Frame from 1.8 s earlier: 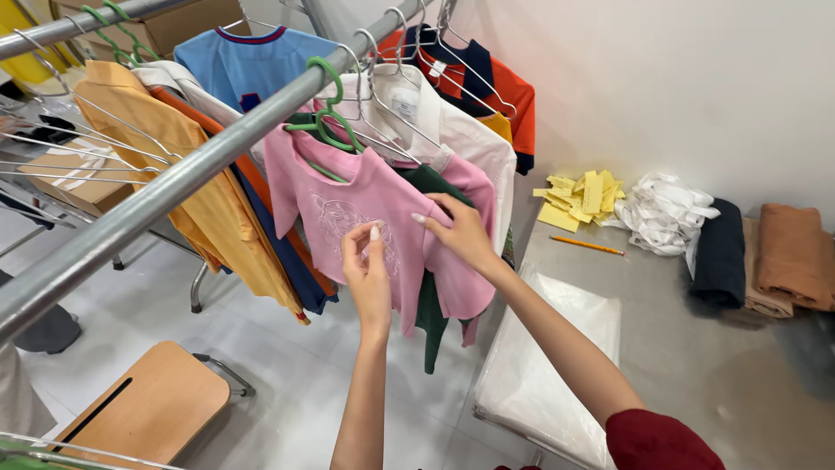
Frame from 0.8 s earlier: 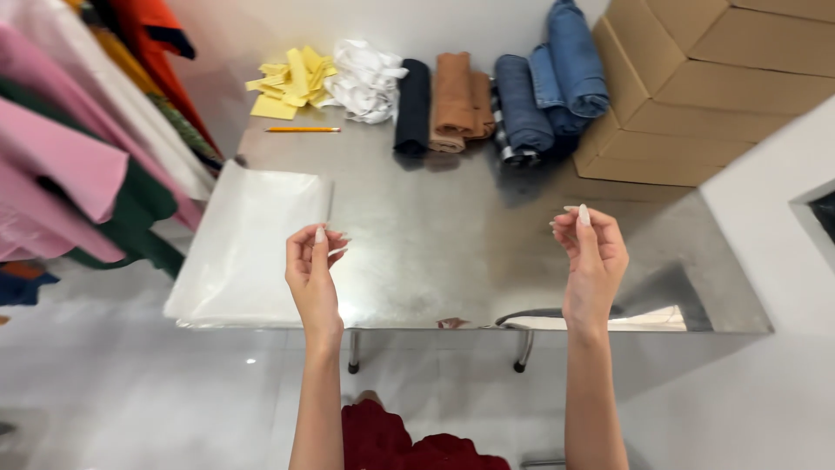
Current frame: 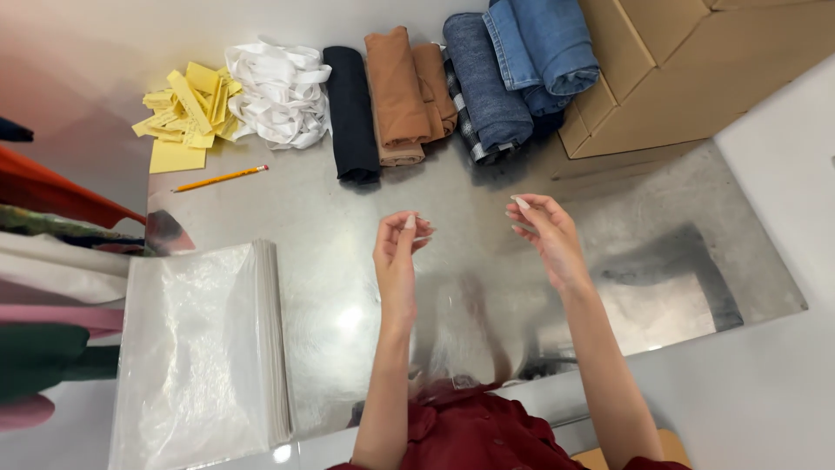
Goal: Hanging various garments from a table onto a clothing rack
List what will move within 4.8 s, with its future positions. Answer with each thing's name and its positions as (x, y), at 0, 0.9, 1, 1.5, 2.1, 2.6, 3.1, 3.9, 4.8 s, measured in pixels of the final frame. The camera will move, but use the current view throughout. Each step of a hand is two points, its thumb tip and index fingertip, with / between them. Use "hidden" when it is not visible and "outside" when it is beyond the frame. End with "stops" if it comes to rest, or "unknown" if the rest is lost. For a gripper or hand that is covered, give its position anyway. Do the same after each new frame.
light blue jeans: (548, 39) (548, 39) (541, 2) (540, 6) (541, 16) (478, 181) (408, 327) outside outside
left hand: (410, 218)/(415, 216) (480, 128)/(486, 128) (490, 128)/(496, 128) (474, 150)/(479, 149) (464, 169)/(467, 168) (515, 219)/(472, 190) (425, 358)/(405, 321) (525, 463)/(548, 422) outside
right hand: (521, 205)/(519, 199) (570, 83)/(550, 94) (581, 58)/(547, 83) (571, 45)/(541, 76) (564, 57)/(546, 70) (532, 225)/(522, 219) (526, 354)/(502, 337) outside outside

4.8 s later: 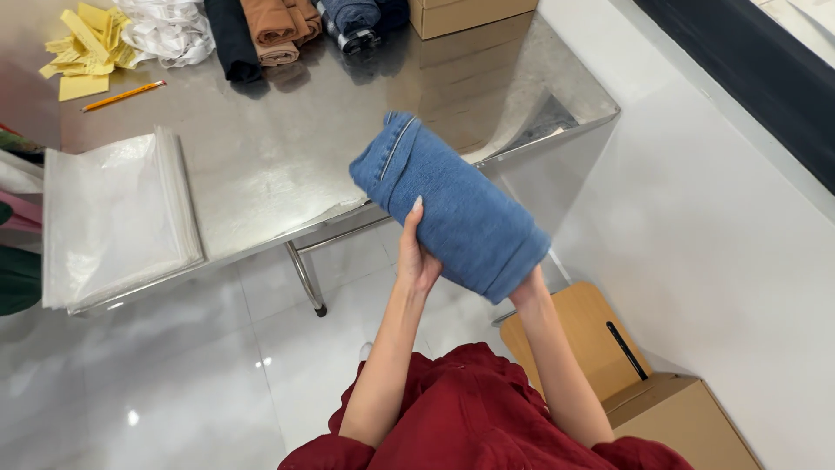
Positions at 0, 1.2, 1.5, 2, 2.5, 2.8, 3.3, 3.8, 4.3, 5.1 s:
light blue jeans: (453, 209) (400, 228) (399, 220) (418, 249) (416, 236) (409, 243) (392, 258) (419, 273) (416, 297) (330, 266)
left hand: (419, 196)/(433, 194) (398, 222)/(363, 211) (355, 216)/(382, 207) (381, 225)/(358, 212) (366, 226)/(396, 212) (379, 231)/(387, 222) (377, 238)/(394, 245) (407, 225)/(386, 222) (405, 226)/(407, 241) (308, 257)/(301, 242)
right hand: (541, 216)/(496, 216) (467, 258)/(462, 231) (466, 241)/(447, 241) (535, 246)/(468, 237) (466, 264)/(435, 267) (506, 241)/(429, 255) (467, 237)/(457, 251) (488, 244)/(436, 279) (445, 281)/(456, 259) (347, 236)/(340, 226)

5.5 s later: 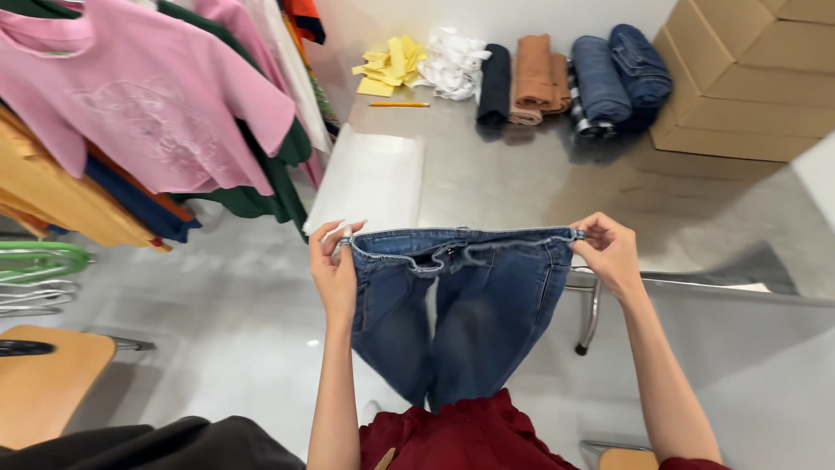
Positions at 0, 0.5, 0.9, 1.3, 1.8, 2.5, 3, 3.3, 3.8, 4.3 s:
light blue jeans: (459, 300) (344, 272) (310, 282) (267, 306) (238, 304) (232, 324) (208, 305) (226, 304) (349, 302) (471, 322)
silver wire hanger: hidden hidden hidden hidden hidden outside outside outside (306, 227) (428, 264)
left hand: (347, 240)/(340, 224) (233, 233)/(230, 231) (228, 227)/(227, 229) (183, 244)/(180, 247) (199, 276)/(167, 256) (169, 266)/(168, 267) (124, 260)/(133, 256) (125, 259)/(137, 257) (225, 245)/(154, 254) (363, 251)/(264, 224)
right hand: (571, 244)/(576, 237) (468, 211)/(468, 203) (364, 212)/(363, 210) (225, 211)/(222, 215) (122, 240)/(103, 240) (103, 270)/(114, 286) (99, 211)/(118, 243) (211, 208)/(228, 227) (462, 232)/(472, 268) (567, 287)/(577, 316)

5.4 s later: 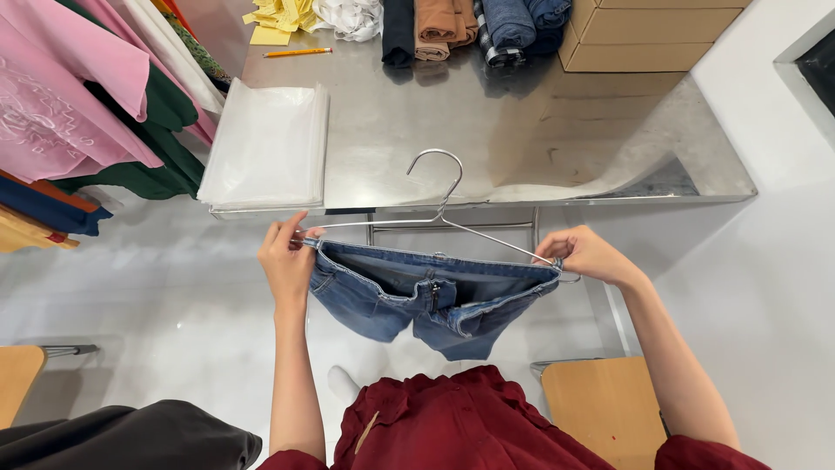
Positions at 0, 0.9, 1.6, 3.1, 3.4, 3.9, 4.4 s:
light blue jeans: (431, 298) (396, 283) (395, 280) (393, 298) (393, 290) (385, 274) (335, 271)
silver wire hanger: (440, 225) (402, 214) (405, 225) (403, 221) (405, 226) (368, 224) (140, 200)
left hand: (323, 226)/(306, 215) (247, 228)/(245, 237) (246, 235)/(256, 262) (293, 254)/(305, 259) (264, 275)/(287, 264) (246, 235)/(267, 247) (124, 204)/(132, 199)
right hand: (533, 268)/(535, 263) (516, 241)/(507, 242) (519, 239)/(512, 230) (510, 215)/(506, 213) (505, 224)/(515, 227) (481, 218)/(500, 228) (344, 192)/(362, 200)

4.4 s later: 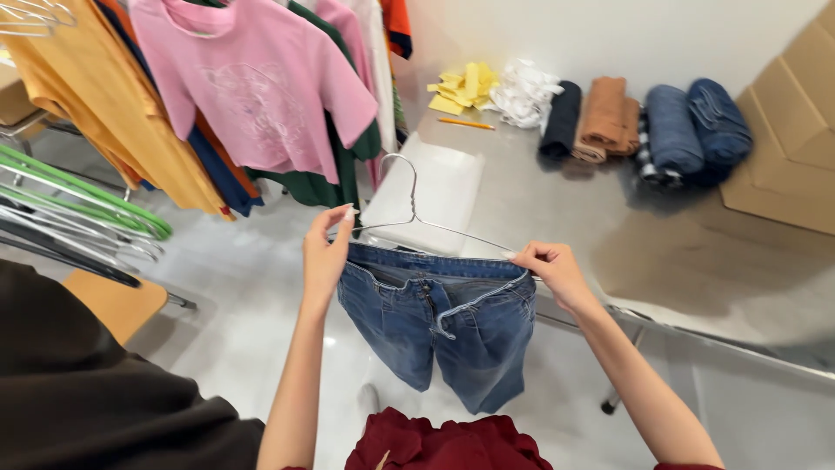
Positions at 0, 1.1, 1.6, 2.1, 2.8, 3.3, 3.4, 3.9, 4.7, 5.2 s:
light blue jeans: (441, 320) (258, 151) (272, 152) (321, 194) stops
silver wire hanger: (416, 225) outside outside outside hidden hidden hidden hidden hidden hidden
left hand: (352, 213)/(353, 210) (237, 86)/(253, 91) (237, 90)/(253, 94) (327, 111)/(340, 113) (531, 168)/(541, 176) (623, 147)/(626, 169) (640, 142)/(634, 162) (639, 118)/(637, 132) (606, 125)/(610, 133) (584, 139)/(586, 147)
right hand: (510, 258)/(527, 272) (274, 56)/(284, 69) (292, 62)/(305, 57) (407, 81)/(420, 66) (761, 204)/(758, 203) (739, 192)/(723, 215) (720, 184)/(713, 206) (659, 163)/(657, 169) (607, 139)/(598, 151) (609, 145)/(608, 155)

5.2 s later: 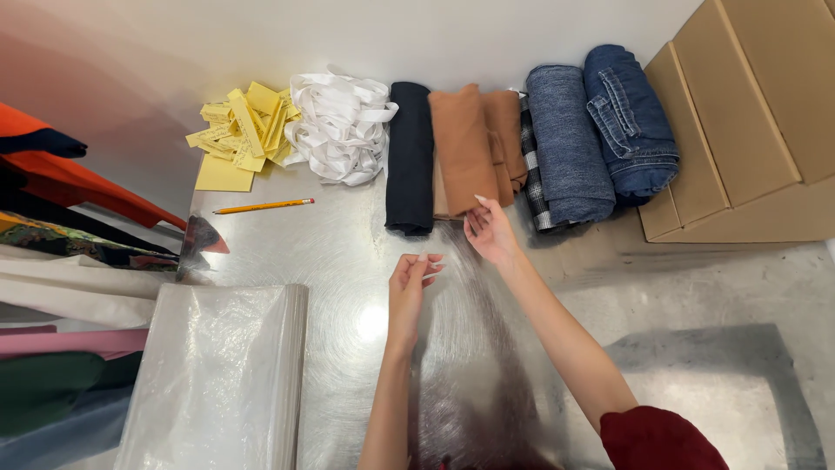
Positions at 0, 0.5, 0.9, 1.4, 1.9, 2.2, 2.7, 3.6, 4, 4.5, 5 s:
rust brown trousers: (465, 150) (471, 272) (484, 337) outside outside outside outside outside outside outside outside
left hand: (424, 253)/(431, 265) (480, 287)/(456, 286) (501, 357)/(461, 337) outside/(511, 459) outside outside outside outside outside outside outside
right hand: (477, 198)/(481, 208) (476, 318)/(480, 322) (504, 390)/(498, 404) outside/(541, 465) outside outside outside outside outside outside outside

